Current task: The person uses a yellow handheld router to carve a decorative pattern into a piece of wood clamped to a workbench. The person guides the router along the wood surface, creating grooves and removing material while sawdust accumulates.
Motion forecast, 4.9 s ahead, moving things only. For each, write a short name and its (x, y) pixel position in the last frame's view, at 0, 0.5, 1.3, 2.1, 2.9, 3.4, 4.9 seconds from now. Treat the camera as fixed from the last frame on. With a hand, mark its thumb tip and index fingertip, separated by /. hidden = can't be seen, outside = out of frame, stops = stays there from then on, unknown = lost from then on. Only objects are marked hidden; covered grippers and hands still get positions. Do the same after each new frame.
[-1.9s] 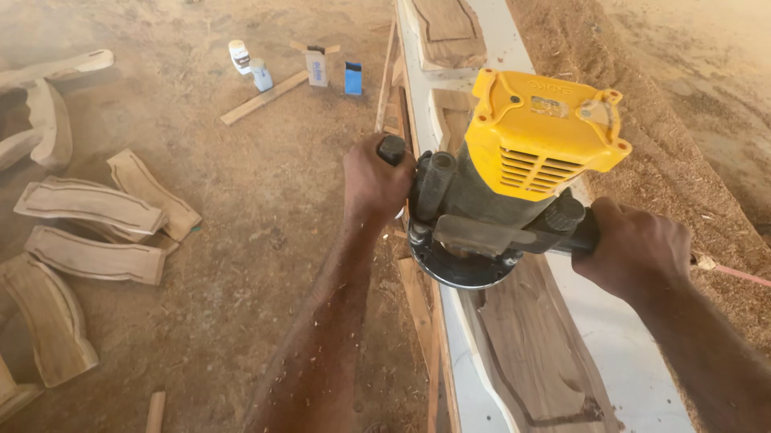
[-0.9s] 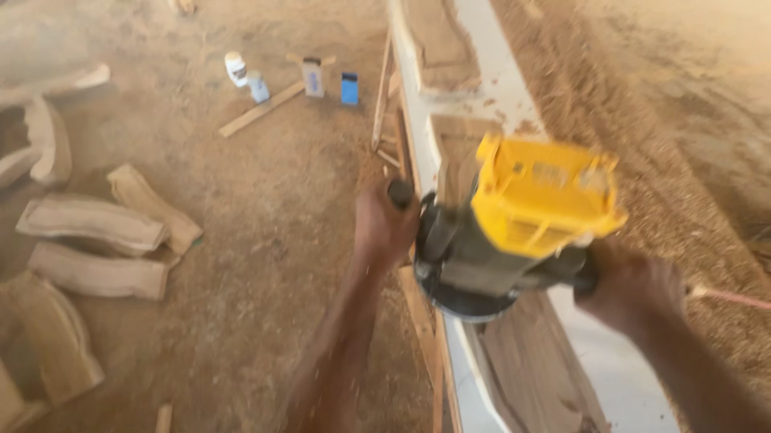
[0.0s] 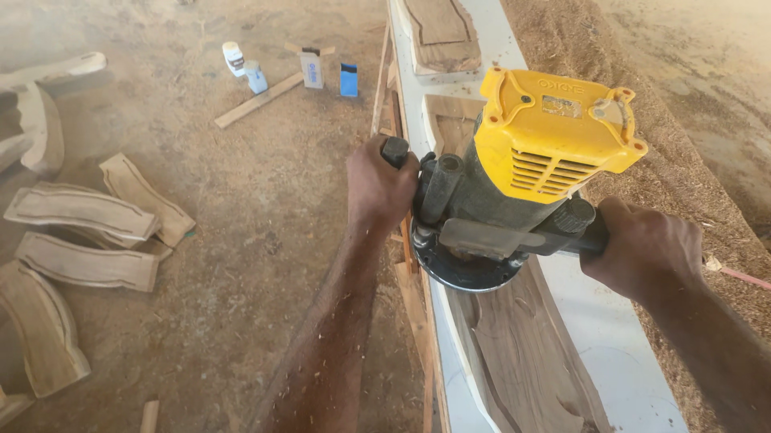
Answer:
yellow and black handheld router: (520, 178) (521, 176) (520, 192) (512, 237) (517, 279) (517, 275) (513, 262)
left hand: (407, 157)/(402, 159) (408, 157)/(404, 161) (399, 171)/(394, 180) (384, 211)/(381, 224) (383, 257)/(380, 266) (377, 268)/(374, 278) (376, 272)/(374, 286)
right hand: (590, 250)/(606, 232) (585, 243)/(600, 229) (589, 252)/(607, 245) (588, 292)/(596, 265) (601, 324)/(610, 301) (603, 309)/(617, 302) (596, 290)/(607, 276)

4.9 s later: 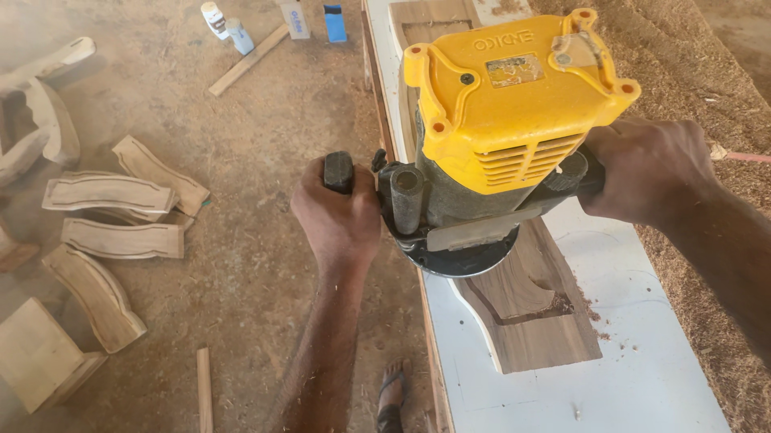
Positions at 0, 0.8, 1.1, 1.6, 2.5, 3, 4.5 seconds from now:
yellow and black handheld router: (494, 148) (460, 149) (449, 156) (455, 176) (456, 164) (433, 162) (411, 161)
left hand: (355, 169)/(355, 183) (342, 164)/(338, 175) (344, 160)/(343, 174) (340, 184)/(338, 197) (339, 181)/(341, 195) (330, 180)/(332, 191) (329, 182)/(328, 191)
right hand: (588, 172)/(599, 156) (567, 179)/(574, 158) (568, 202)/(576, 168) (572, 211)/(582, 180) (569, 193)/(575, 170) (559, 188)/(564, 165) (549, 197)/(548, 163)

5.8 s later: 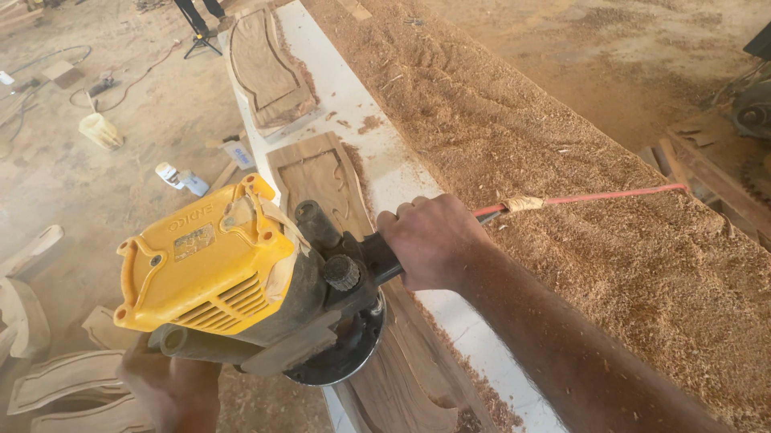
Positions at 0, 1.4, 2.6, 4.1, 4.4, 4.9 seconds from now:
yellow and black handheld router: (259, 286) (267, 264) (295, 246) (315, 237) stops
left hand: (204, 318)/(200, 299) (208, 280)/(205, 282) (227, 275)/(227, 269) (239, 258)/(241, 264) stops
right hand: (413, 268)/(409, 239) (415, 249)/(410, 222) (427, 238)/(423, 209) (435, 228)/(429, 199) stops

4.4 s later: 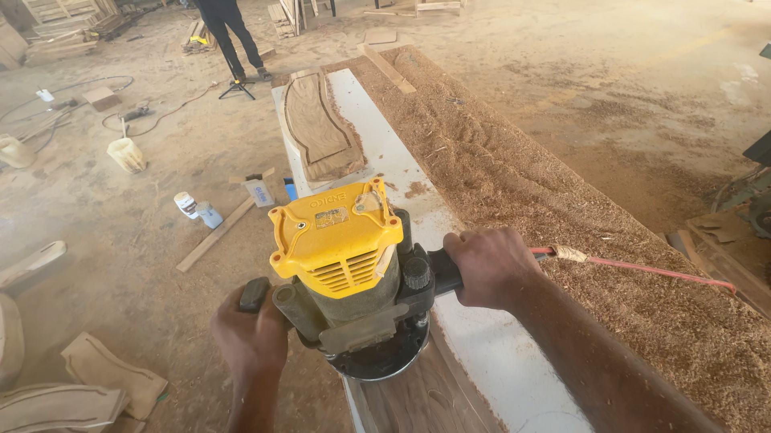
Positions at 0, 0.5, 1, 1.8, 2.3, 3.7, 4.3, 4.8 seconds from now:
yellow and black handheld router: (351, 278) (354, 277) (356, 277) (362, 279) (357, 272) (439, 336) (455, 342) (466, 340)
left hand: (275, 291)/(273, 294) (277, 290)/(275, 297) (282, 290)/(282, 297) (284, 287)/(281, 295) (281, 278)/(286, 279) (313, 355)/(313, 366) (309, 381)/(309, 399) (310, 406)/(315, 429)
right hand: (466, 286)/(463, 258) (470, 286)/(465, 258) (471, 286)/(467, 258) (479, 290)/(475, 263) (477, 295)/(477, 270) (554, 352)/(562, 327) (565, 354)/(574, 326) (571, 339)/(577, 327)

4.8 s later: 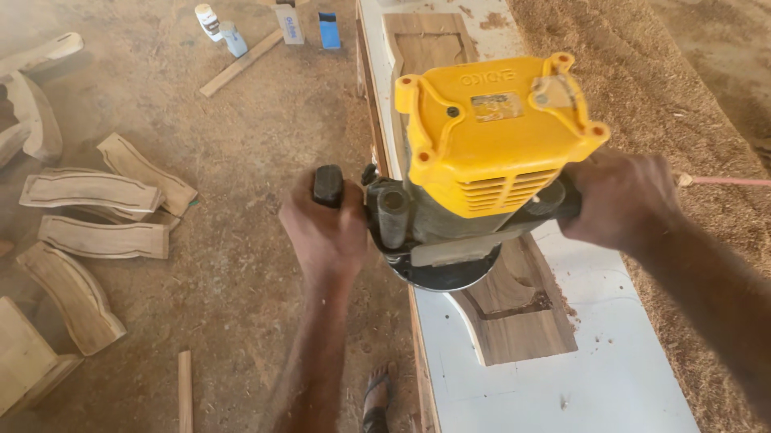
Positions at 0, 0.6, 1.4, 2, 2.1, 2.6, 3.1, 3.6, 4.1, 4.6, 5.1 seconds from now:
yellow and black handheld router: (479, 176) (515, 172) (527, 158) (536, 152) (533, 151) (534, 156) (530, 159) (522, 161) (520, 166) (538, 158) (553, 157)
left hand: (342, 187)/(343, 204) (361, 217)/(365, 230) (379, 231)/(380, 237) (380, 211)/(381, 217) (378, 205)/(379, 213) (374, 192)/(374, 200) (378, 181)/(373, 191) (386, 169)/(380, 180) (373, 190)/(371, 202) (374, 199)/(377, 210) (382, 195)/(381, 202)
right hand: (567, 203)/(577, 196) (570, 167)/(553, 131) (556, 167)/(533, 130) (586, 164)/(565, 114) (594, 180)/(584, 128) (615, 196)/(625, 169) (614, 222)/(629, 198) (621, 229)/(647, 212) (615, 199)/(624, 183) (612, 178)/(637, 164) (617, 193)/(633, 163)

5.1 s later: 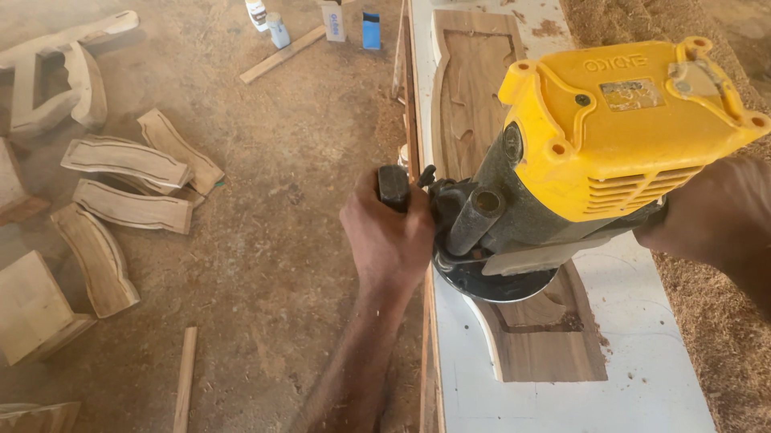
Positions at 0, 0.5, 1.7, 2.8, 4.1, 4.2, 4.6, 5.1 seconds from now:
yellow and black handheld router: (583, 174) (585, 183) (564, 194) (655, 217) (657, 230) (656, 232) (650, 240) (626, 259)
left hand: (407, 189)/(406, 196) (401, 181)/(397, 190) (410, 180)/(401, 193) (458, 173)/(447, 177) (453, 160)/(441, 164) (451, 161)/(441, 165) (432, 165)/(416, 171) (400, 201)/(397, 205)
right hand: (645, 220)/(667, 192) (649, 253)/(683, 242) (675, 291)/(705, 278) (723, 322)/(761, 330) (704, 347)/(768, 391) (708, 356)/(769, 398) (710, 358)/(763, 391) (714, 351)/(736, 347)

